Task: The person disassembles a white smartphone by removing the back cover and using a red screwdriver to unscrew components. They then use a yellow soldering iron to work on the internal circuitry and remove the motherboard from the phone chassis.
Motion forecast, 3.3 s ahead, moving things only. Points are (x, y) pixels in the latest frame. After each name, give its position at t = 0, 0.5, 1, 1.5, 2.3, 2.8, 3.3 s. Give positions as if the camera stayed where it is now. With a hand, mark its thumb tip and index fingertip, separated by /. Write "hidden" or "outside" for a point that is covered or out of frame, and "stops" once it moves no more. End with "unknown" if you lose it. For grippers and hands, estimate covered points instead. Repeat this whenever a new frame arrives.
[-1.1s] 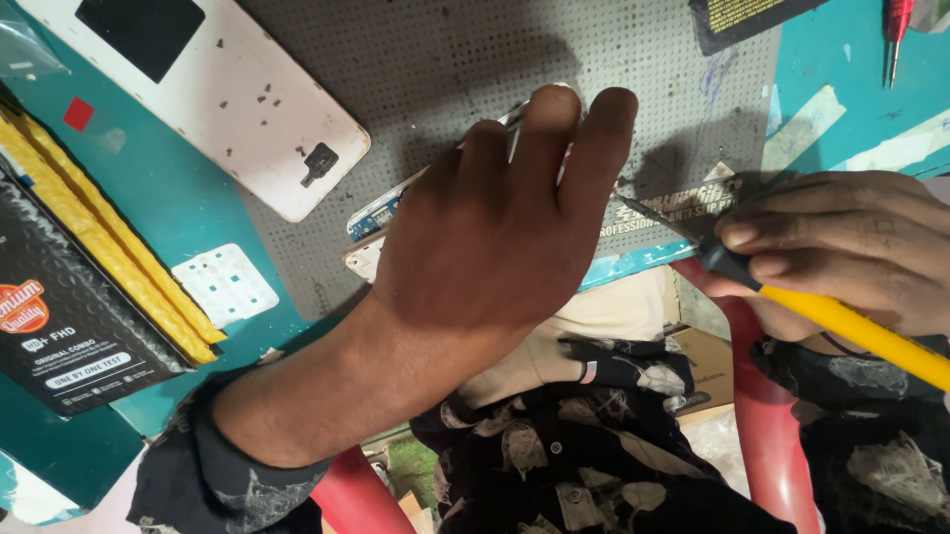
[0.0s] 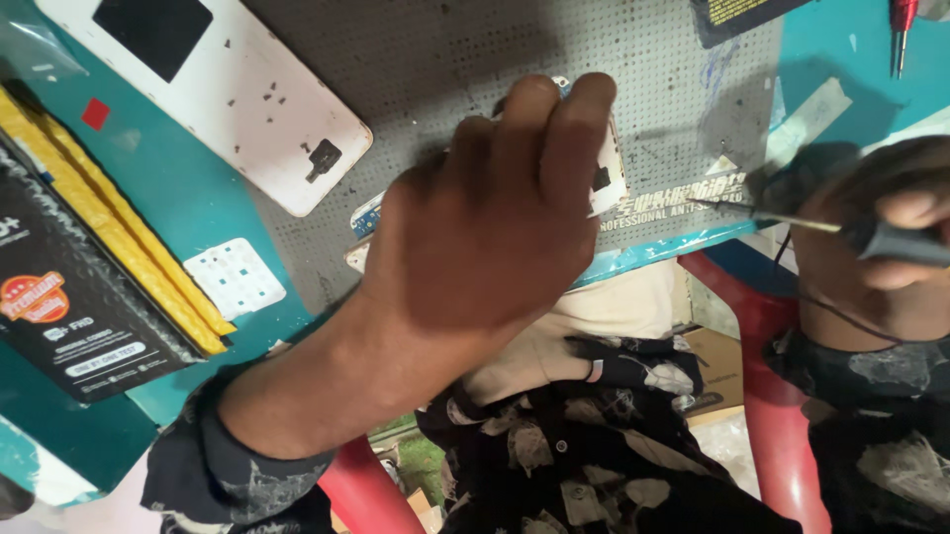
yellow soldering iron: (883, 242) outside outside outside (943, 200) outside outside
white phone mid-frame: (487, 205) (527, 242) (536, 342) (516, 352) (374, 273) (386, 151) (427, 120)
left hand: (559, 166)/(579, 73) (624, 269)/(571, 17) (495, 306)/(648, 191) (438, 308)/(640, 217) (113, 217)/(407, 74) (347, 96)/outside (407, 88)/outside
right hand: (812, 276)/(860, 236) (943, 179)/outside outside outside (904, 193)/outside (903, 216)/outside outside

